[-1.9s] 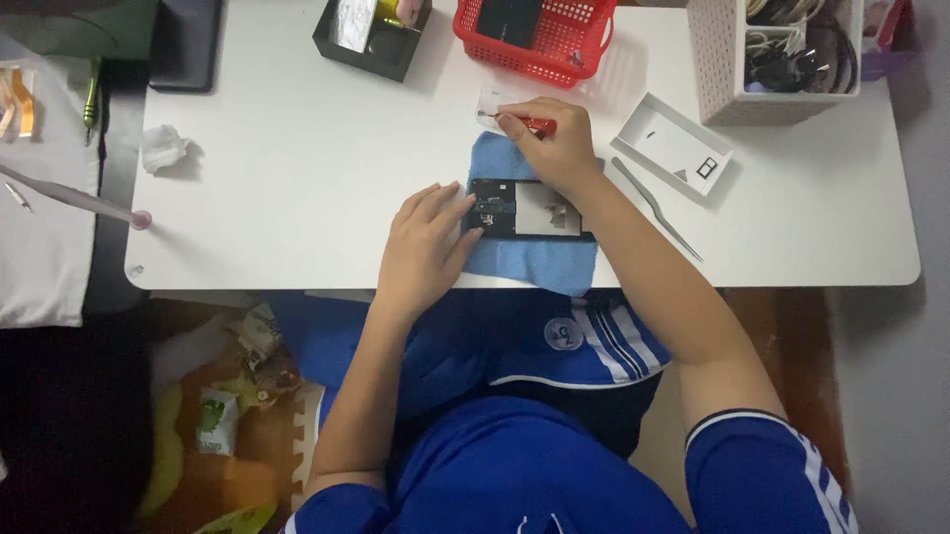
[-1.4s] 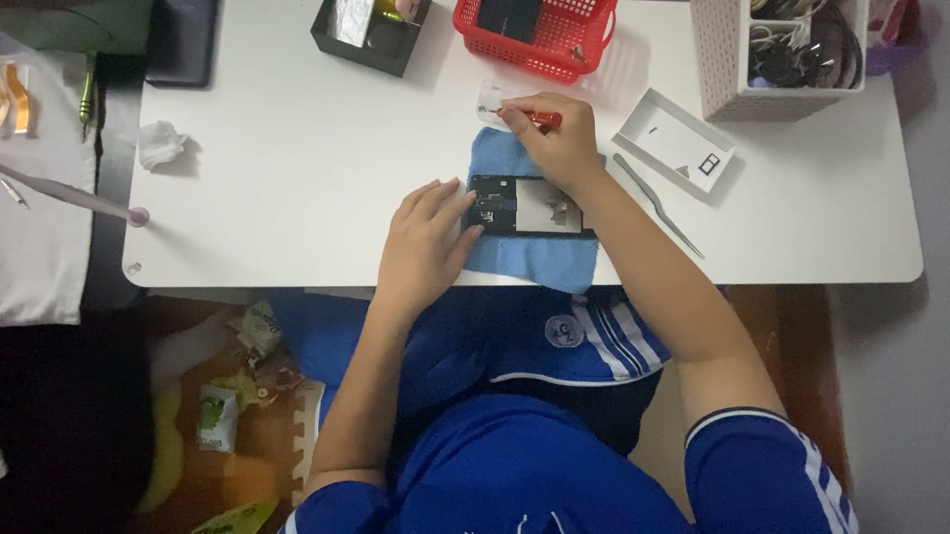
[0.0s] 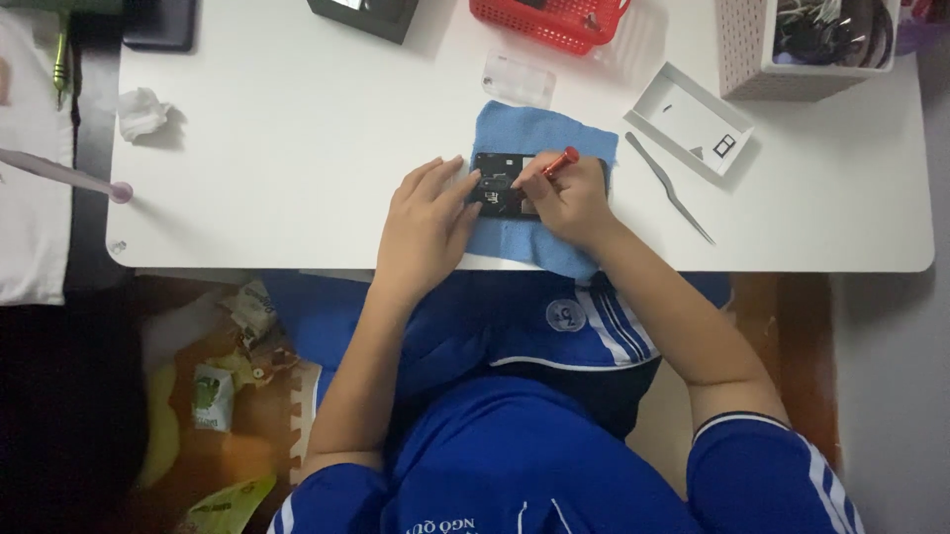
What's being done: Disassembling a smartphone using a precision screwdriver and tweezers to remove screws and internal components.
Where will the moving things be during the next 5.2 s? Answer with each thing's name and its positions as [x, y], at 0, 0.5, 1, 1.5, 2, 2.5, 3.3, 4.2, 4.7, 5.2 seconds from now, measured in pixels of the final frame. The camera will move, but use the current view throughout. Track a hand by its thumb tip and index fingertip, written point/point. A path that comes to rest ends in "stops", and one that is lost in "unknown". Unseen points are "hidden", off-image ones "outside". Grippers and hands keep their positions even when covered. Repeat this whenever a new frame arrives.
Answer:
red precision screwdriver: [546, 169] [544, 173] [520, 183] [514, 198] [508, 196] [514, 199] [513, 196] [513, 193] [510, 194] [526, 188]
left hand: [473, 205]/[478, 175] [472, 205]/[477, 175] [507, 225]/[504, 187] [506, 212]/[510, 201] [512, 207]/[515, 201] [522, 215]/[532, 206] [517, 216]/[525, 206] [514, 212]/[528, 202] [511, 210]/[523, 202] [512, 211]/[522, 210]
right hand: [527, 165]/[517, 191] [518, 170]/[519, 196] [490, 187]/[501, 197] [505, 184]/[511, 187] [501, 177]/[504, 179] [506, 179]/[504, 176] [507, 176]/[503, 176] [505, 173]/[499, 177] [503, 177]/[499, 176] [497, 184]/[497, 179]

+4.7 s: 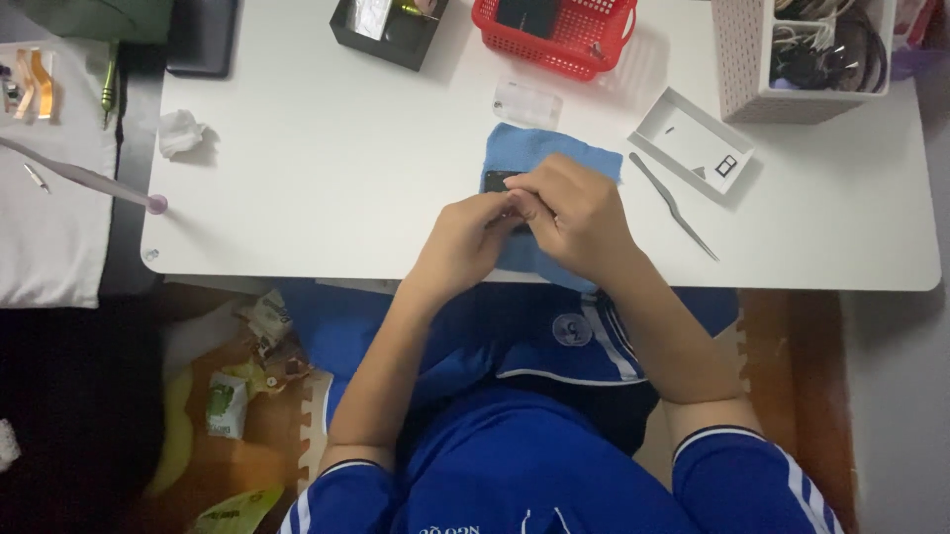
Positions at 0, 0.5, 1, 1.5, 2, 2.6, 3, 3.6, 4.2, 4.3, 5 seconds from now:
red precision screwdriver: [518, 206] [532, 201] [594, 64] [541, 109] [542, 110] [552, 100] [559, 113] [538, 125] stops
left hand: [519, 222]/[530, 214] [520, 223]/[529, 221] [504, 213]/[491, 183] [499, 209]/[492, 188] stops
right hand: [510, 189]/[507, 189] [505, 196]/[505, 192] [589, 43]/[574, 72] [527, 102]/[521, 101] [525, 103]/[520, 101] [544, 88]/[542, 97] [549, 95]/[546, 121] [527, 112]/[531, 134] stops

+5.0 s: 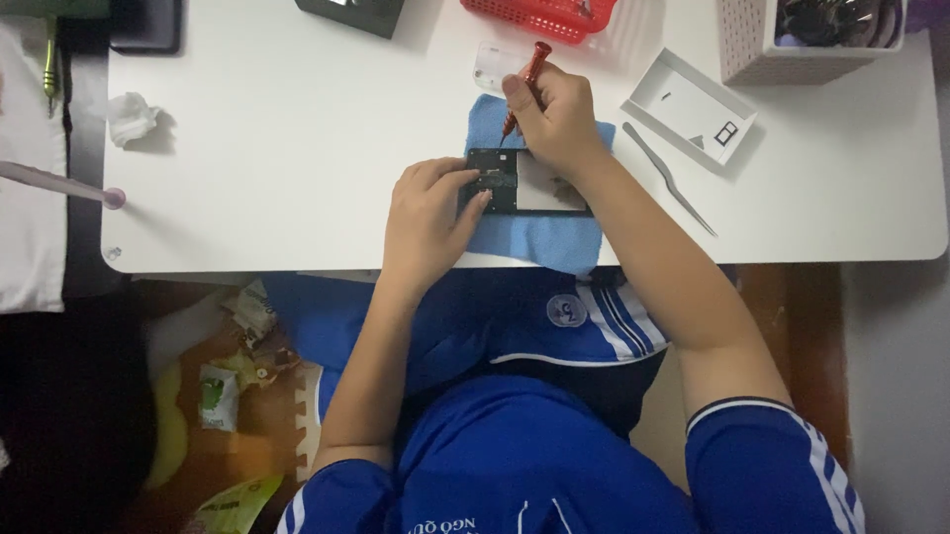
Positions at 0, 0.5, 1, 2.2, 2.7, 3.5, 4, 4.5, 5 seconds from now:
red precision screwdriver: [524, 93] [515, 107] [519, 112] [509, 110] [505, 123] [509, 118] [520, 119] [457, 68] [452, 68]
small metal shield plate: [698, 139] [698, 139] [698, 139] [698, 139] [698, 139] [698, 139] [698, 139] [701, 124] [704, 107]
left hand: [484, 194]/[475, 174] [487, 187]/[476, 160] [503, 145]/[482, 150] [524, 146]/[524, 129] [520, 153]/[514, 122] [527, 146]/[535, 125] [528, 151]/[529, 124] [482, 95]/[483, 77] [473, 87]/[469, 67]
right hand: [509, 79]/[514, 104] [494, 107]/[505, 120] [494, 115]/[500, 92] [500, 100]/[492, 71] [494, 103]/[489, 78] [498, 96]/[488, 74] [504, 90]/[494, 71] [677, 61]/[683, 61] [708, 147]/[704, 136]

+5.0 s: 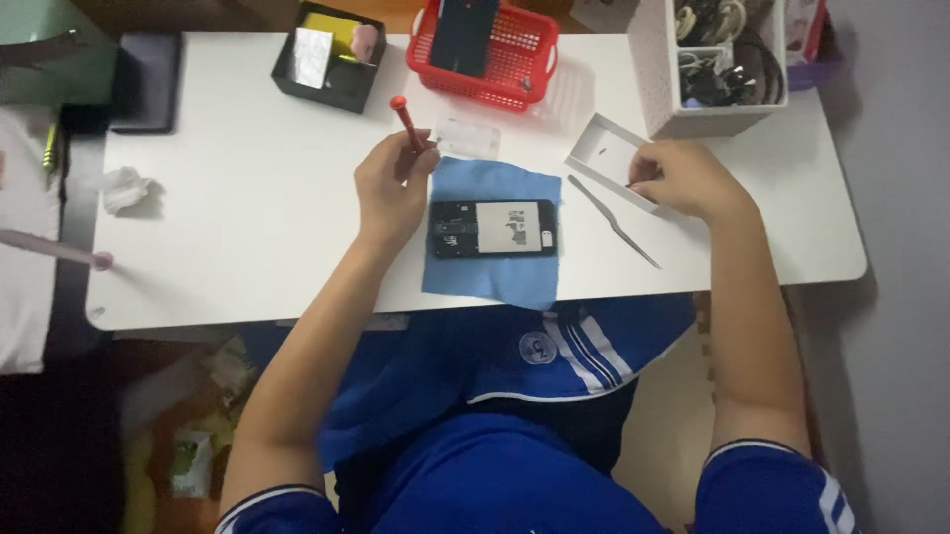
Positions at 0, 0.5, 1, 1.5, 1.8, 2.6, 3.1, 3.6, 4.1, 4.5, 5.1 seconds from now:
red precision screwdriver: [411, 136] [403, 131] [359, 201] [363, 204] stops
small metal shield plate: [628, 160] [629, 146] [487, 206] [451, 233] [445, 236] [445, 238] stops
left hand: [430, 151]/[425, 135] [425, 145]/[418, 131] [370, 218]/[378, 203] [372, 220]/[382, 209] stops
right hand: [639, 192]/[634, 183] [629, 151]/[636, 141] [486, 200]/[481, 193] [452, 228]/[452, 231] [445, 232]/[441, 237] [450, 228]/[439, 228] [446, 231]/[435, 231] [445, 232]/[437, 235] [450, 236]/[440, 236] [446, 234]/[446, 233] [442, 254]/[452, 246]

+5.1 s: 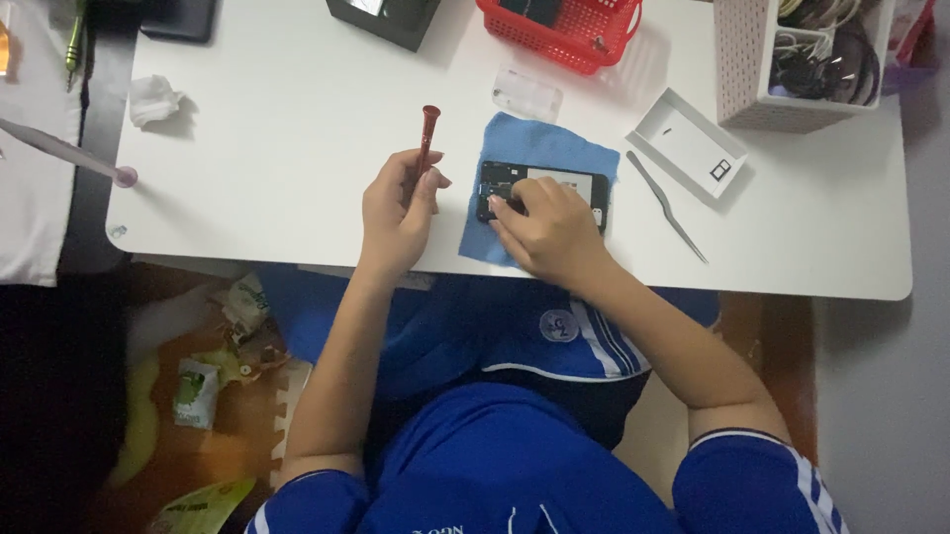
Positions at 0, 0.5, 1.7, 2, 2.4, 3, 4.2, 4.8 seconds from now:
red precision screwdriver: [425, 148] [533, 61] [537, 68] [536, 68] [546, 71] [549, 182] [542, 191] [543, 192]
left hand: [433, 171]/[438, 158] [539, 108]/[536, 88] [506, 71]/[511, 57] [494, 70]/[510, 52] [474, 74]/[493, 47] [449, 224]/[465, 199] [454, 217]/[472, 200] [462, 223]/[480, 205]
right hand: [492, 216]/[501, 209] [533, 57]/[529, 62] [538, 59]/[536, 59] [538, 58]/[537, 56] [557, 54]/[550, 59] [543, 179]/[542, 182] [543, 186]/[541, 187] [540, 190]/[540, 188]

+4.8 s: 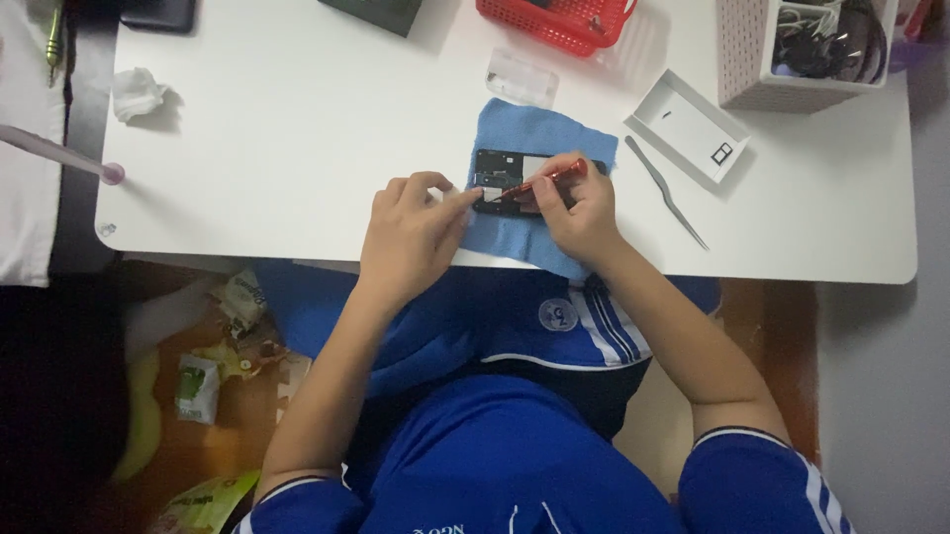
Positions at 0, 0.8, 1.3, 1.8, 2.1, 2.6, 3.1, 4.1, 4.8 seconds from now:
left hand: [458, 215]/[475, 196] [466, 220]/[484, 194] [466, 218]/[483, 194] [460, 218]/[476, 200] [468, 220]/[474, 196] [487, 209]/[485, 195] stops

